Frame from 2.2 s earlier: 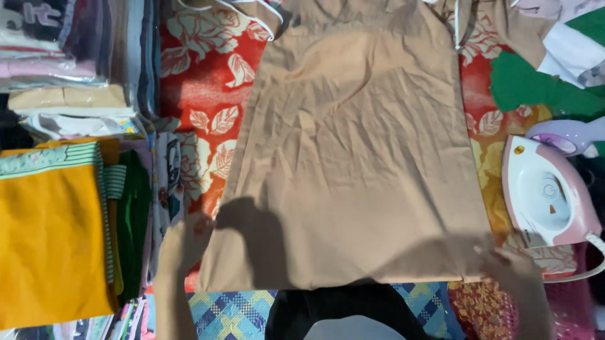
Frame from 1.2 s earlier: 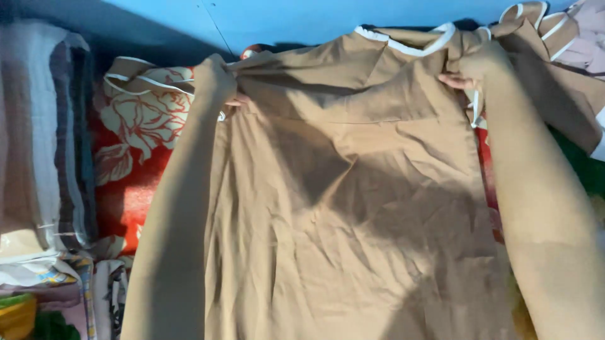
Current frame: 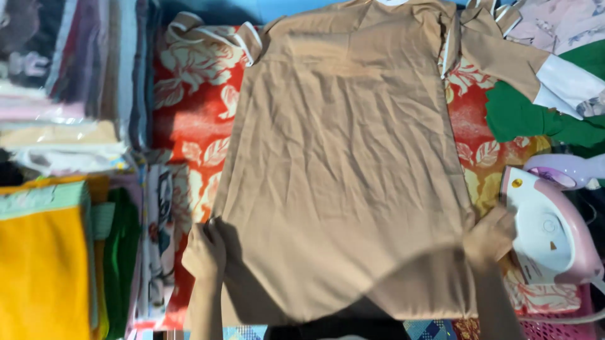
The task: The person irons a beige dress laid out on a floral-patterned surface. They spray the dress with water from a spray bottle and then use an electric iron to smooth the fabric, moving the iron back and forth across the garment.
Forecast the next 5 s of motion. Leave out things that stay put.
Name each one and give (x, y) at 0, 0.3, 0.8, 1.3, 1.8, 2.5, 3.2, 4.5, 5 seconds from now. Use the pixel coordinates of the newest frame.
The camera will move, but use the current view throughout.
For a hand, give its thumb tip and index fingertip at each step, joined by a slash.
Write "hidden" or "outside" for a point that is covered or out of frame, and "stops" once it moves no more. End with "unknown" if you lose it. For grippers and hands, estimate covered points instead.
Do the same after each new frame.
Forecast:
white and pink electric iron: (548, 227) (535, 219) (399, 253) (222, 235) (226, 227) (228, 232) (231, 245) (226, 170) (257, 183)
left hand: (211, 223)/(204, 233) (201, 261)/(194, 274) (197, 269)/(192, 278) (200, 269)/(187, 260) (207, 278)/(206, 256) (207, 277)/(202, 263) (201, 277)/(198, 269) (241, 244)/(216, 213) (240, 243)/(214, 213)
right hand: (472, 211)/(497, 204) (545, 197)/(562, 199) (405, 242)/(410, 205) (203, 216)/(208, 207) (220, 208)/(220, 195) (220, 218)/(222, 203) (225, 243)/(224, 224) (215, 142)/(222, 131) (247, 165)/(248, 151)

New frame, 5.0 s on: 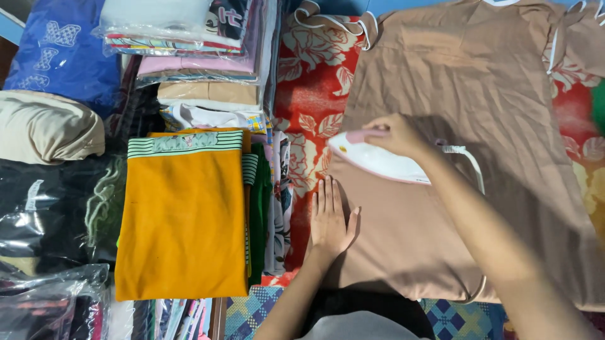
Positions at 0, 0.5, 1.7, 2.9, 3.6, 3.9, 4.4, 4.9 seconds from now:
white and pink electric iron: (383, 157) (440, 192) (459, 189) (566, 225) (571, 208) (567, 205) (548, 135) (544, 161)
left hand: (358, 211)/(334, 182) (358, 201)/(344, 174) (377, 194)/(354, 166) (377, 193)/(355, 167) (377, 194)/(352, 167) (378, 195)/(352, 166) stops
right hand: (368, 142)/(368, 130) (431, 188)/(426, 172) (446, 171)/(446, 158) (563, 201)/(571, 190) (580, 177)/(586, 177) (575, 184)/(585, 176) (561, 106)/(572, 101) (556, 134)/(565, 129)

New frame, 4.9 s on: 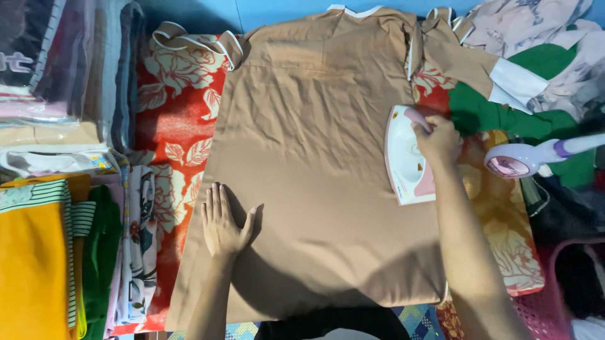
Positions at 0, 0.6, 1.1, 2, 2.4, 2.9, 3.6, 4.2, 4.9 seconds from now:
white and pink electric iron: (412, 154) (408, 168) (402, 114) (416, 174) (416, 118) (424, 156) (406, 185) (387, 170) (344, 168)
left hand: (257, 212)/(222, 187) (256, 211)/(221, 187) (259, 207)/(221, 185) (259, 205)/(222, 181) (259, 206)/(222, 181) (260, 205)/(224, 181) (298, 215)/(265, 190) (239, 215)/(200, 203) (235, 216)/(196, 204)
right hand: (416, 128)/(425, 122) (414, 147)/(420, 135) (409, 88)/(414, 78) (420, 151)/(429, 145) (421, 89)/(428, 84) (428, 130)/(439, 125) (402, 164)/(409, 155) (389, 143)/(400, 155) (332, 148)/(349, 153)

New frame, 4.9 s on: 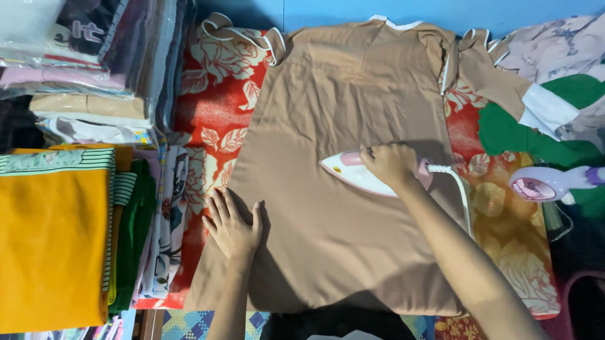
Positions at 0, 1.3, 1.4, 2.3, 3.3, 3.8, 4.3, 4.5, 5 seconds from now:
white and pink electric iron: (371, 173) (301, 139) (298, 136) (333, 151) (414, 188) (426, 208) (423, 207) (406, 190) (365, 182)
right hand: (361, 152)/(377, 159) (282, 114)/(305, 127) (275, 111)/(299, 124) (317, 123)/(335, 135) (418, 159)/(428, 173) (438, 181)/(442, 196) (430, 178)/(437, 197) (409, 161)/(422, 175) (362, 157)/(374, 169)

